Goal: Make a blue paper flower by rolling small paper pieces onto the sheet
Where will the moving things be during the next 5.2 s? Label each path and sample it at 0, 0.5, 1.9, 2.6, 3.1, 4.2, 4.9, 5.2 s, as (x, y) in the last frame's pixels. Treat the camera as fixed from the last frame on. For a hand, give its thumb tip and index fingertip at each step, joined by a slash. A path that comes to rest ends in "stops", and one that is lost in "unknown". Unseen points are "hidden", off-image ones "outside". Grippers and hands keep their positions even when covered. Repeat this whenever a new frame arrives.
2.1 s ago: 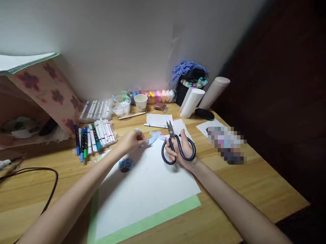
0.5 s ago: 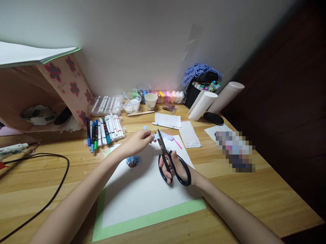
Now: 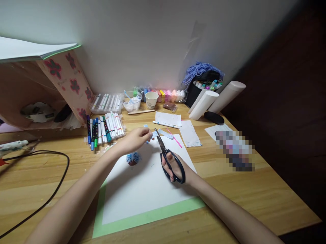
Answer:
black scissors: (167, 155) (176, 143) (164, 156) (163, 156) (173, 146) (163, 158) stops
blue patterned paper strip: (154, 135) (164, 148) (154, 135) (152, 136) (161, 147) (153, 135) (151, 136) (150, 135)
left hand: (154, 133)/(149, 141) (163, 146)/(158, 155) (151, 136)/(150, 141) (150, 136)/(149, 142) (161, 145)/(158, 154) (154, 134)/(149, 141) (152, 134)/(147, 142) (152, 133)/(146, 143)
right hand: (168, 152)/(161, 163) (165, 144)/(166, 148) (173, 155)/(158, 166) (166, 160)/(160, 166) (162, 148)/(163, 151) (169, 158)/(157, 168) (166, 162)/(157, 169) (166, 164)/(159, 169)

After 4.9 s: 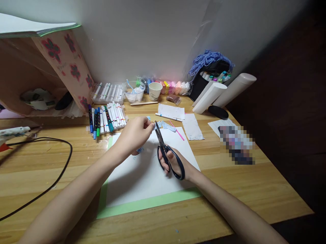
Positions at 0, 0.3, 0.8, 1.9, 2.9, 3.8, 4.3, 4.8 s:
black scissors: (165, 149) (164, 150) (163, 149) (213, 118) (227, 119) (193, 138) (185, 129) (201, 130)
blue patterned paper strip: (154, 126) (154, 125) (149, 132) hidden hidden hidden hidden hidden
blue patterned paper strip: (170, 127) (170, 127) (170, 127) (170, 124) (170, 132) (164, 124) (152, 144) (166, 151)
left hand: (156, 124)/(150, 132) (155, 124)/(149, 133) (151, 124)/(147, 132) (165, 121)/(163, 121) (175, 132)/(171, 136) (165, 126)/(161, 129) (149, 145)/(146, 149) (159, 129)/(159, 126)
right hand: (170, 152)/(159, 159) (170, 154)/(161, 160) (168, 147)/(160, 158) (204, 118)/(183, 136) (177, 131)/(184, 130) (182, 143)/(165, 155) (183, 134)/(189, 137) (188, 120)/(186, 120)

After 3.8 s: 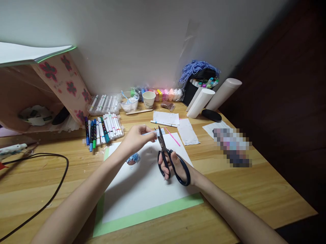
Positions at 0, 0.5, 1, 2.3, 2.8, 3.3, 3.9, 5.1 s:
black scissors: (166, 152) (176, 137) (190, 137) stops
white marker with blue tip: (164, 124) (164, 124) (164, 124) (201, 145) (177, 158) (185, 148) (179, 150) (180, 154)
blue patterned paper strip: (157, 133) (146, 154) (161, 159) (161, 159) (162, 156) (159, 149) stops
left hand: (158, 134)/(155, 137) (144, 154)/(141, 158) (154, 137)/(154, 134) (143, 152)/(146, 155) (152, 167)/(158, 162) (151, 164)/(158, 156) stops
right hand: (174, 151)/(160, 164) (179, 140)/(184, 142) (182, 126)/(181, 126) (184, 139)/(185, 143) (169, 153)/(174, 153) (174, 139)/(169, 139) (169, 149)/(170, 148) (173, 154)/(170, 151)

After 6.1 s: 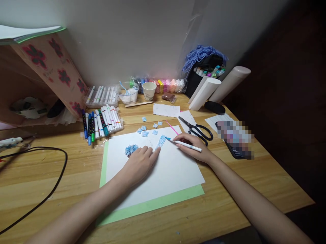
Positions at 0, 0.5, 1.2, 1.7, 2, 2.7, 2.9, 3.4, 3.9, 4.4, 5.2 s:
white marker with blue tip: (184, 144) (180, 153) (179, 149) (179, 148) (180, 150) (187, 146) (188, 149) (203, 155) (203, 164) (124, 106) (135, 121)
white marker cap: hidden hidden hidden hidden hidden hidden (152, 146) (169, 155) (170, 163) (130, 100) (140, 111)
left hand: (151, 158)/(158, 149) (151, 163)/(157, 152) (151, 163)/(158, 152) (150, 165)/(158, 152) (149, 165)/(157, 152) (151, 156)/(156, 144) (155, 145)/(156, 135) (165, 151)/(167, 143) (162, 159)/(175, 146) (120, 121)/(124, 119) (160, 142)/(160, 142)
right hand: (178, 145)/(174, 141) (175, 155)/(169, 152) (173, 150)/(169, 146) (174, 149)/(169, 146) (175, 152)/(170, 148) (179, 145)/(177, 143) (181, 148)/(176, 147) (187, 149)/(181, 149) (184, 159)/(181, 159) (182, 134)/(180, 133) (198, 136)/(200, 131)

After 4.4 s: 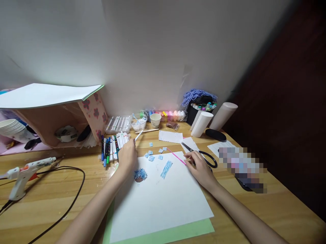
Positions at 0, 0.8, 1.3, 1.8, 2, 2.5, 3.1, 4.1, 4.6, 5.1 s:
black scissors: (198, 154) (197, 155) (199, 159) (199, 161) (198, 163) (183, 178) (182, 181) (180, 177) (185, 169) (190, 166)
white marker with blue tip: (139, 136) (145, 147) stops
blue patterned paper strip: (167, 169) (169, 164) (174, 159) (183, 166) (183, 165) (169, 150) (171, 155) (166, 157) (178, 169) (177, 165)
white marker cap: (142, 131) (149, 140) stops
left hand: (132, 145)/(135, 144) (166, 166)/(166, 167) (175, 160)/(171, 155) (183, 168)/(181, 169) (180, 164)/(178, 168) (169, 149)/(166, 154) (170, 156)/(169, 159) (171, 157)/(166, 161) (182, 173)/(177, 173) (181, 168)/(175, 171)
right hand: (185, 160)/(184, 158) (203, 163)/(204, 158) (189, 160)/(192, 162) (185, 162)/(191, 163) (185, 162)/(190, 164) (191, 178)/(176, 185) (193, 182)/(179, 189) (191, 166)/(176, 187) (175, 174)/(178, 176) (179, 168)/(184, 171)

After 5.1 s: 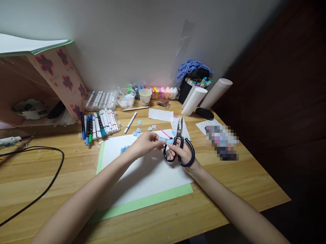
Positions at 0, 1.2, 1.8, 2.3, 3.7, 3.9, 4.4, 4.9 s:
black scissors: (179, 142) (168, 153) (167, 152) (172, 146) (194, 136) (190, 137) (187, 137) (168, 153)
blue patterned paper strip: (166, 140) (162, 131) (156, 128) (153, 126) (164, 137) (170, 141) (169, 137) (161, 130)
left hand: (169, 144)/(163, 146) (163, 130)/(158, 136) (161, 127)/(157, 134) (160, 124)/(154, 131) (167, 137)/(161, 142) (173, 142)/(167, 147) (169, 136)/(165, 138) (163, 129)/(159, 131)
right hand: (167, 144)/(171, 147) (176, 151)/(163, 161) (177, 143)/(162, 160) (181, 133)/(166, 153) (178, 135)/(183, 137) (172, 140)/(178, 139) (180, 135)/(176, 141) (179, 155)/(162, 163)

